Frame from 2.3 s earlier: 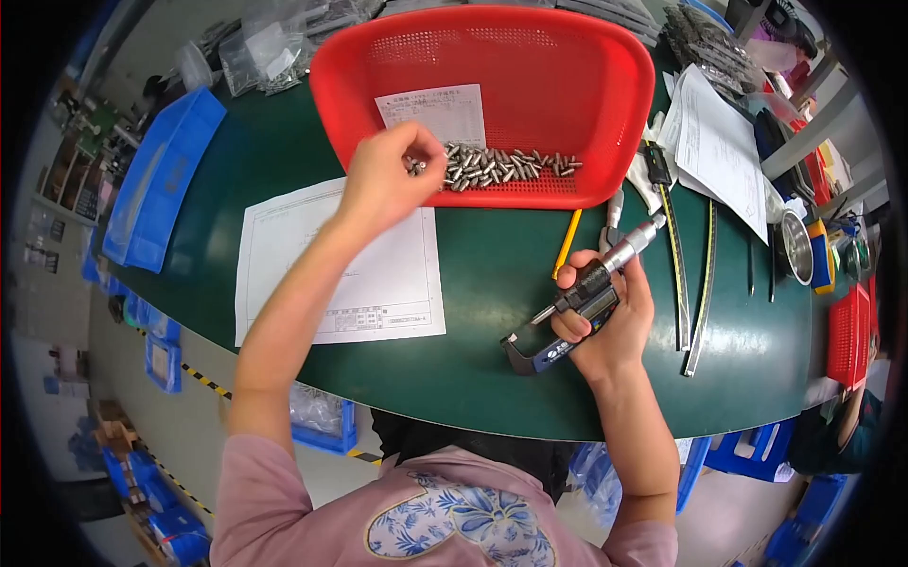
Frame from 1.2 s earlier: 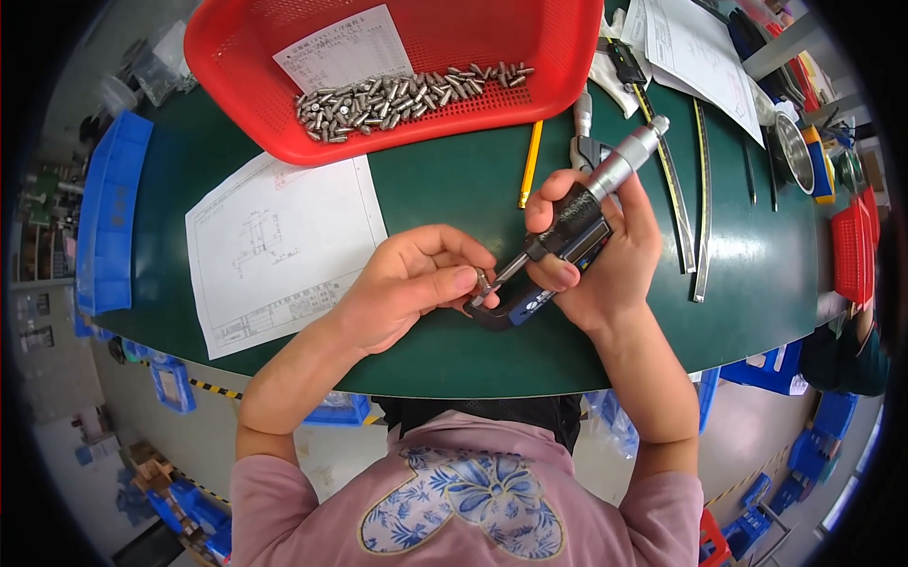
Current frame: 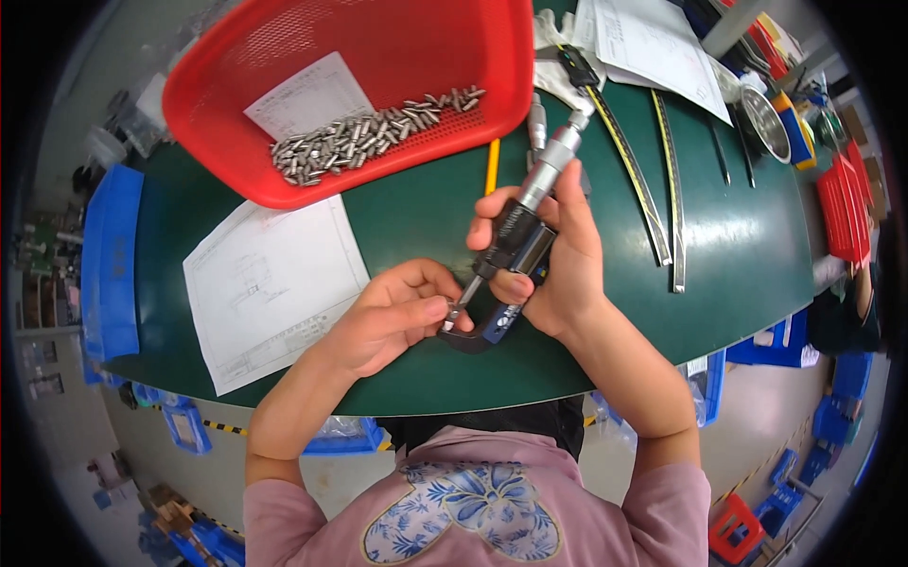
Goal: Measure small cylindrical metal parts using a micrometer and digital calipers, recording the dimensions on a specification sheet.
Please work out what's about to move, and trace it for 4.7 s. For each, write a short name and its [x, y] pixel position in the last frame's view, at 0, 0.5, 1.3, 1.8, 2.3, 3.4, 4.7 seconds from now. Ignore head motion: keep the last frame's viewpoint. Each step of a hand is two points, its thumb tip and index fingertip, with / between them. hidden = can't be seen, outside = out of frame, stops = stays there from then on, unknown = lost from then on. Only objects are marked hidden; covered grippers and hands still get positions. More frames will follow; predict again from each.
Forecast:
digital micrometer with dark blue frame: [516, 237] [504, 260] [489, 288] [489, 286] [496, 278] [493, 275] [530, 238]
small cylindrical metal pin: [453, 310] [399, 272] [401, 268] [405, 267] hidden hidden hidden
left hand: [435, 302]/[449, 291] [395, 286]/[374, 251] [396, 280]/[381, 254] [399, 273]/[391, 255] [398, 114]/[387, 114] [309, 151]/[308, 140] [439, 314]/[438, 296]
right hand: [582, 159]/[484, 209] [562, 168]/[457, 232] [542, 191]/[423, 267] [544, 189]/[421, 270] [552, 188]/[435, 258] [548, 185]/[438, 257] [586, 163]/[495, 206]

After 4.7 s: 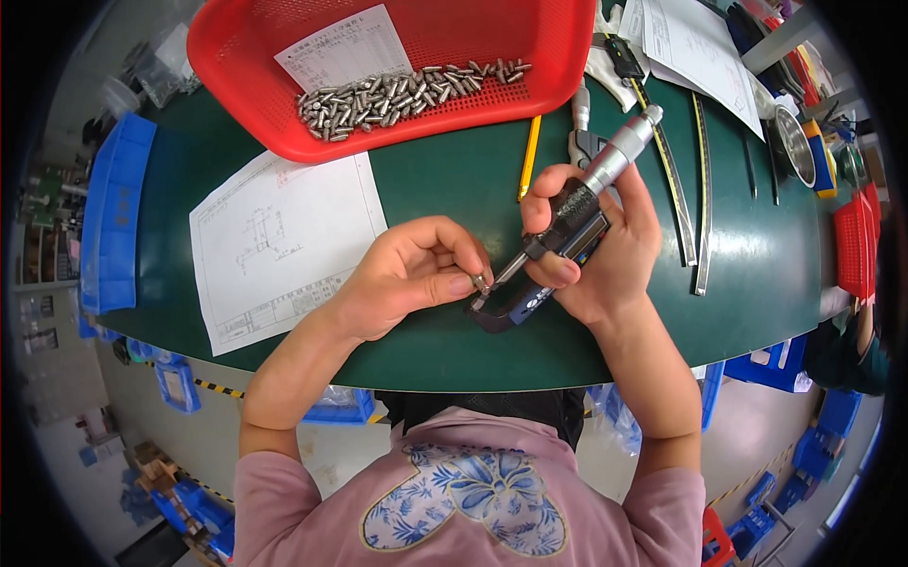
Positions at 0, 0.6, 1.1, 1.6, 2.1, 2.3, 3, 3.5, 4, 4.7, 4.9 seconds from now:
digital micrometer with dark blue frame: [572, 220] [570, 219] [569, 218] [571, 218] [574, 221] [580, 224] [572, 234] [578, 229] [713, 158] [755, 202] [748, 185]
specification sheet with technical drawing: [285, 247] [285, 247] [285, 247] [285, 247] [285, 247] [285, 247] [285, 247] [285, 247] [285, 247] [321, 307] [318, 315]
small cylindrical metal pin: [480, 283] [476, 283] [477, 288] [474, 286] [471, 284] [470, 284] [512, 262] [481, 198] [400, 222] [484, 319] [389, 350]
right hand: [633, 153]/[544, 181] [644, 152]/[540, 183] [644, 151]/[535, 185] [649, 149]/[537, 188] [639, 150]/[526, 190] [641, 150]/[530, 192] [647, 156]/[577, 173] [662, 155]/[572, 161] [744, 141]/[707, 103] [746, 160]/[745, 167] [737, 160]/[746, 165]

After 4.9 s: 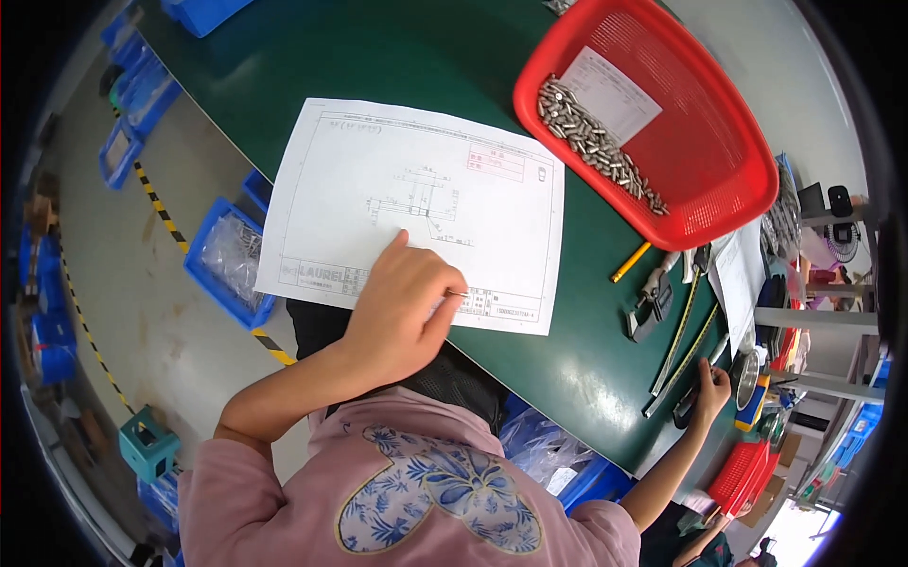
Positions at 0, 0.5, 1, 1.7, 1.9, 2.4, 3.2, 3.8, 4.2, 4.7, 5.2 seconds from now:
digital caliper: [690, 305] [690, 305] [686, 329] [661, 297] [615, 298] [635, 304] [597, 308] [597, 310] [599, 309] [594, 306] [591, 301]
specification sheet with technical drawing: [414, 213] [424, 174] [430, 167] [421, 168] stops
small cylindrical metal pin: [461, 293] [420, 228] [442, 266] [464, 305] [445, 298] [486, 313] [493, 317] [496, 321] [491, 315] [503, 317] [480, 309]
left hand: [456, 299]/[460, 295] [406, 226]/[414, 220] [429, 267]/[434, 258] [454, 306]/[458, 294] [440, 301]/[443, 290] [476, 320]/[479, 305] [482, 326]/[487, 305] [484, 329]/[489, 308] [477, 336]/[486, 294] [492, 346]/[492, 301] [476, 328]/[477, 299]
right hand: [705, 359]/[706, 367] [703, 357]/[707, 367] [688, 299]/[691, 307] [667, 342]/[683, 334] [595, 335]/[636, 327] [596, 341]/[651, 329] [597, 351]/[637, 296] [586, 346]/[624, 315] [579, 345]/[615, 324] [583, 339]/[617, 325] [570, 338]/[606, 318]

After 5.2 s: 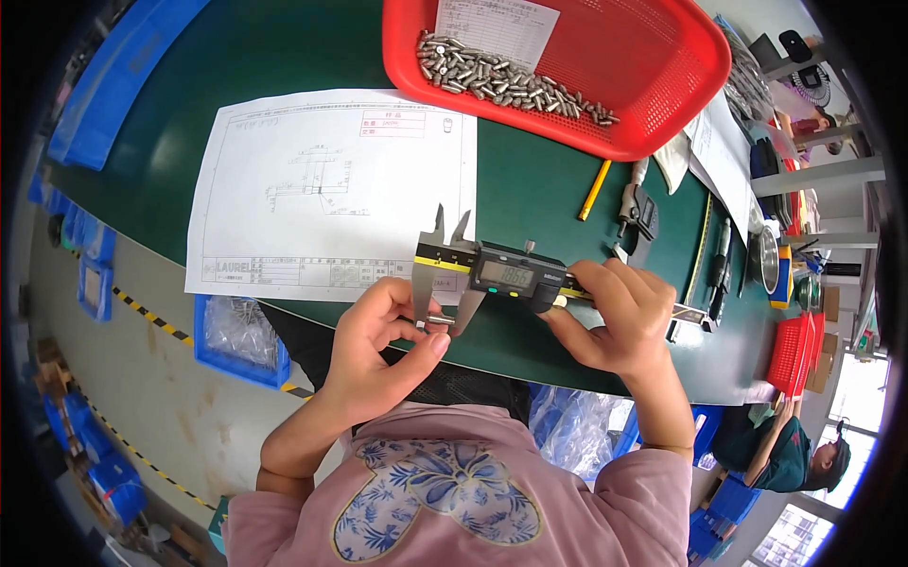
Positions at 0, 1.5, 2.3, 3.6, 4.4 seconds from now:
digital caliper: [542, 281] [656, 230] [634, 248] [682, 156] hidden
specification sheet with technical drawing: [335, 193] [335, 193] [335, 193] [344, 205] [348, 264]
small cylindrical metal pin: [440, 319] hidden [504, 230] hidden hidden
small cylindrical metal pin: hidden [498, 88] [560, 237] hidden hidden
left hand: [443, 340]/[434, 310] [485, 100]/[482, 84] [559, 243]/[547, 221] [294, 244]/[280, 237] [304, 138]/[285, 149]
right hand: [551, 308]/[581, 275] [647, 262]/[675, 234] [626, 274]/[664, 254] [671, 156]/[689, 172] [615, 204]/[607, 194]

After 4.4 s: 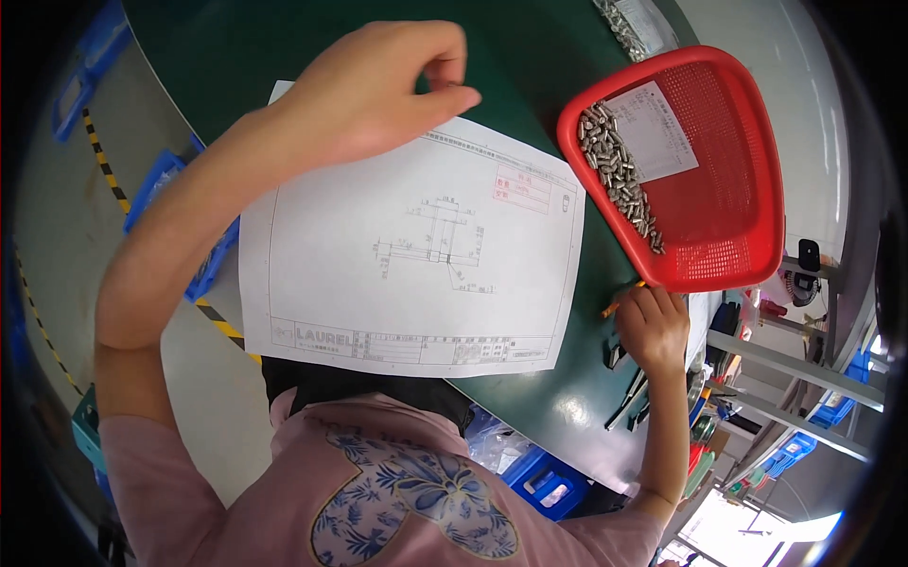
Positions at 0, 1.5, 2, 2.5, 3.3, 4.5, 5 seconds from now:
yellow pencil: [617, 303] [532, 266] [531, 268] stops
left hand: [456, 101]/[429, 96] [547, 98]/[526, 90] [547, 90]/[526, 82] [544, 102]/[526, 95] [545, 101]/[526, 94] [547, 93]/[527, 80] [546, 93]/[526, 80]
right hand: [628, 311]/[629, 301] [460, 227]/[498, 231] [460, 229]/[498, 232] [460, 230]/[498, 234] [461, 228]/[499, 233] [460, 235]/[500, 239] [461, 236]/[501, 239]

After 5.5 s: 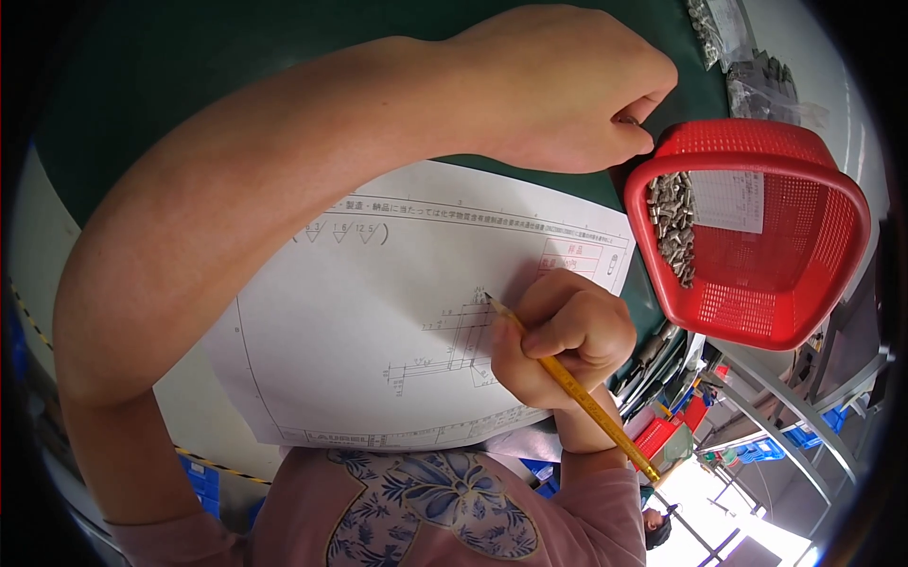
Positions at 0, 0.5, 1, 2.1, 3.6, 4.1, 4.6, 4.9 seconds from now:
digital caliper: hidden hidden [669, 350] [669, 350] [669, 350] [663, 331] [684, 325] [692, 328]
yellow pencil: [572, 386] [709, 465] [618, 440] [614, 403] [621, 405] stops
specification sheet with technical drawing: [414, 322] [414, 322] [414, 322] [414, 322] [439, 276] [429, 278] [424, 263] [426, 253]
small cylindrical metal pin: hidden hidden hidden hidden [428, 450] [488, 452] hidden hidden
left hand: [634, 135]/[610, 108] [655, 48]/[630, 44] [679, 208]/[695, 209] [668, 214]/[667, 210] [417, 450]/[434, 452] [468, 450]/[491, 451] [465, 433]/[474, 430] [463, 427]/[475, 424]
right hand: [496, 322]/[544, 350] [712, 402]/[690, 359] [617, 384]/[627, 387] [627, 379]/[642, 359] [657, 371]/[659, 366] [679, 299]/[676, 308] [686, 301]/[691, 297] [693, 313]/[700, 309]

